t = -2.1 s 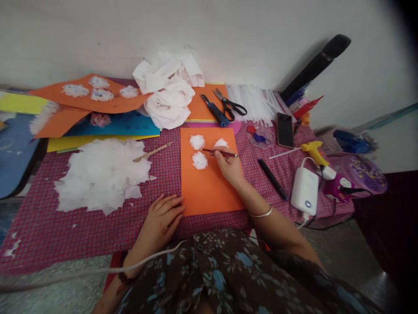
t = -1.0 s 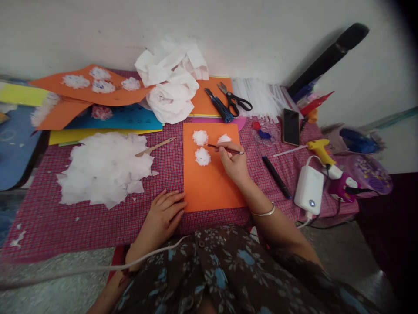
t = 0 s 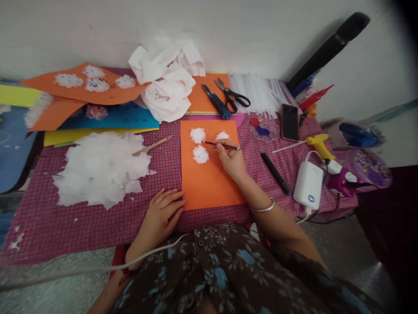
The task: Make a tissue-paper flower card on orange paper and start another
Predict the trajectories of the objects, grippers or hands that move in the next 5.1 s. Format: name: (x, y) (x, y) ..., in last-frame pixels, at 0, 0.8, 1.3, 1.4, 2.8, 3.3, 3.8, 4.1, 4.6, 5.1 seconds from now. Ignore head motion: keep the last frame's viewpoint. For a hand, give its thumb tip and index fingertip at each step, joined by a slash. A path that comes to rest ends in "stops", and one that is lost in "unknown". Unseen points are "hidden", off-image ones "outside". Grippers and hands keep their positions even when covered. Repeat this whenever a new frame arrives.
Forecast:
red pencil: (222, 145) (223, 148) (225, 149) (225, 147) (229, 162) (232, 164) (236, 168) (238, 171) (240, 176) (240, 193)
right hand: (218, 143)/(213, 145) (218, 147)/(214, 150) (219, 146)/(216, 150) (220, 144)/(217, 148) (225, 160)/(223, 162) (228, 161)/(226, 164) (231, 166)/(229, 168) (233, 168)/(232, 172) (237, 170)/(237, 174) (237, 189)/(235, 190)

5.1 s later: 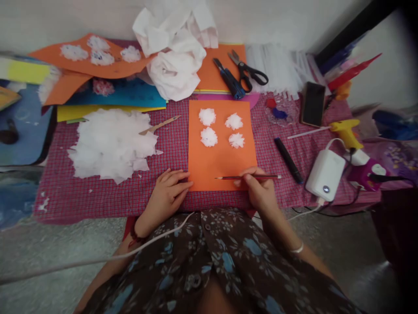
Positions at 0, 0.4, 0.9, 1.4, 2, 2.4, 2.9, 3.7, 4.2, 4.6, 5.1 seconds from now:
red pencil: (248, 177) (238, 191) (234, 196) (237, 197) (228, 209) (229, 206) (241, 196) (259, 167) (263, 170) (267, 170) (306, 148)
right hand: (244, 173)/(242, 175) (231, 189)/(226, 188) (228, 193)/(224, 194) (233, 194)/(228, 195) (224, 205)/(217, 207) (222, 204)/(215, 205) (236, 192)/(230, 193) (252, 165)/(248, 162) (255, 167)/(249, 165) (259, 168)/(252, 164) (292, 143)/(283, 137)

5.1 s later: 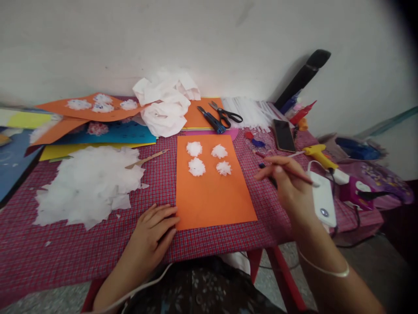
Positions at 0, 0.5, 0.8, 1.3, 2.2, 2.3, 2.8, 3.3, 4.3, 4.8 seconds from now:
red pencil: (286, 169) (256, 152) (252, 153) (250, 160) (254, 151) (256, 145) (241, 150) (281, 150) (274, 144) (274, 144)
orange sheet with four white tissue flowers: (211, 180) (211, 180) (214, 177) (215, 179) (205, 176) (205, 169) stops
left hand: (171, 227)/(180, 221) (172, 227)/(180, 221) (173, 226)/(181, 220) (172, 226)/(181, 219) (171, 224)/(179, 214) (175, 225)/(179, 214) (178, 218)/(178, 205) (173, 217)/(178, 208) stops
right hand: (273, 166)/(264, 161) (249, 151)/(247, 147) (246, 149)/(243, 147) (240, 162)/(243, 154) (249, 150)/(249, 144) (251, 147)/(248, 144) (240, 149)/(234, 156) (284, 154)/(284, 153) (329, 136)/(322, 137) (299, 131)/(300, 136)

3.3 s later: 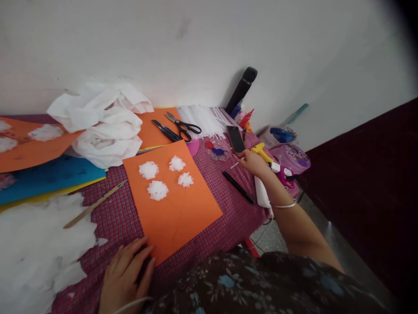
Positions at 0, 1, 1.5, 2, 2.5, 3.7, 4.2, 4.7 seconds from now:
thin black pen: (244, 136) (244, 136) (245, 135) (249, 132) (254, 184) (258, 143) (247, 141) (247, 141)
left hand: (149, 259)/(152, 247) (151, 259)/(152, 249) (150, 259)/(151, 250) (147, 254)/(153, 252) (146, 258)/(152, 255) (147, 262)/(153, 254) (140, 262)/(142, 252) (124, 267)/(132, 267)
right hand: (239, 159)/(239, 158) (265, 140)/(262, 140) (247, 135)/(248, 138) (247, 130)/(245, 133) (242, 175)/(229, 169) (259, 147)/(255, 142) (263, 142)/(258, 134) (246, 194)/(243, 190)

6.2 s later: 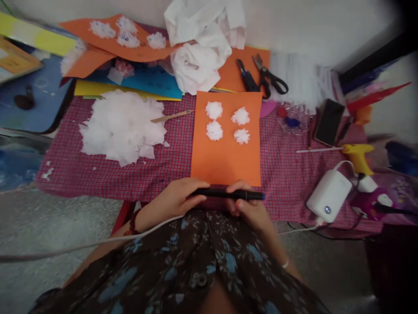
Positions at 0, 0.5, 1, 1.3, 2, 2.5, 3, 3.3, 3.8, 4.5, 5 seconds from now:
black marker with blue end: (232, 194) (269, 191) (308, 176) outside (318, 122) (308, 119) (270, 126) (269, 125) (273, 123) (269, 126) (269, 126)
black marker cap: (199, 191) (171, 197) (203, 181) (208, 169) (208, 166) (210, 166) stops
left hand: (206, 196)/(210, 190) (183, 198)/(173, 204) (209, 176)/(208, 178) (218, 165)/(212, 168) (218, 161)/(212, 165) (217, 162)/(214, 166) (215, 162)/(213, 167) (216, 162)/(213, 166) (215, 162)/(213, 166) (212, 162)/(213, 167) (210, 163)/(213, 166)
right hand: (238, 201)/(229, 192) (271, 184)/(260, 195) (330, 165)/(291, 167) outside/(397, 129) (317, 120)/(316, 121) (312, 112)/(305, 118) (268, 122)/(267, 125) (265, 120)/(265, 123) (272, 116)/(270, 121) (262, 122)/(263, 124) (262, 123)/(263, 125)

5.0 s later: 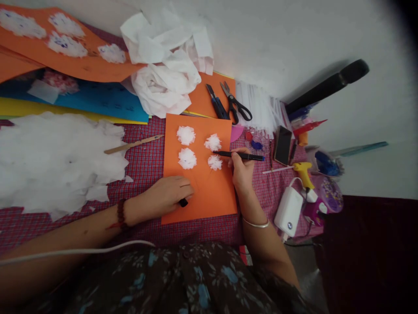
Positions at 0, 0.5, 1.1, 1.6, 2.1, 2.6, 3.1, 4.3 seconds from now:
black marker with blue end: (239, 155) (276, 154) (274, 153) (248, 158) (240, 157) (240, 156) (239, 157) (242, 156)
right hand: (233, 152)/(234, 153) (274, 148)/(269, 150) (274, 147)/(272, 150) (250, 154)/(247, 155) (239, 152)/(236, 153) (239, 152)/(237, 154) (238, 152)/(235, 154) (242, 151)/(239, 153)

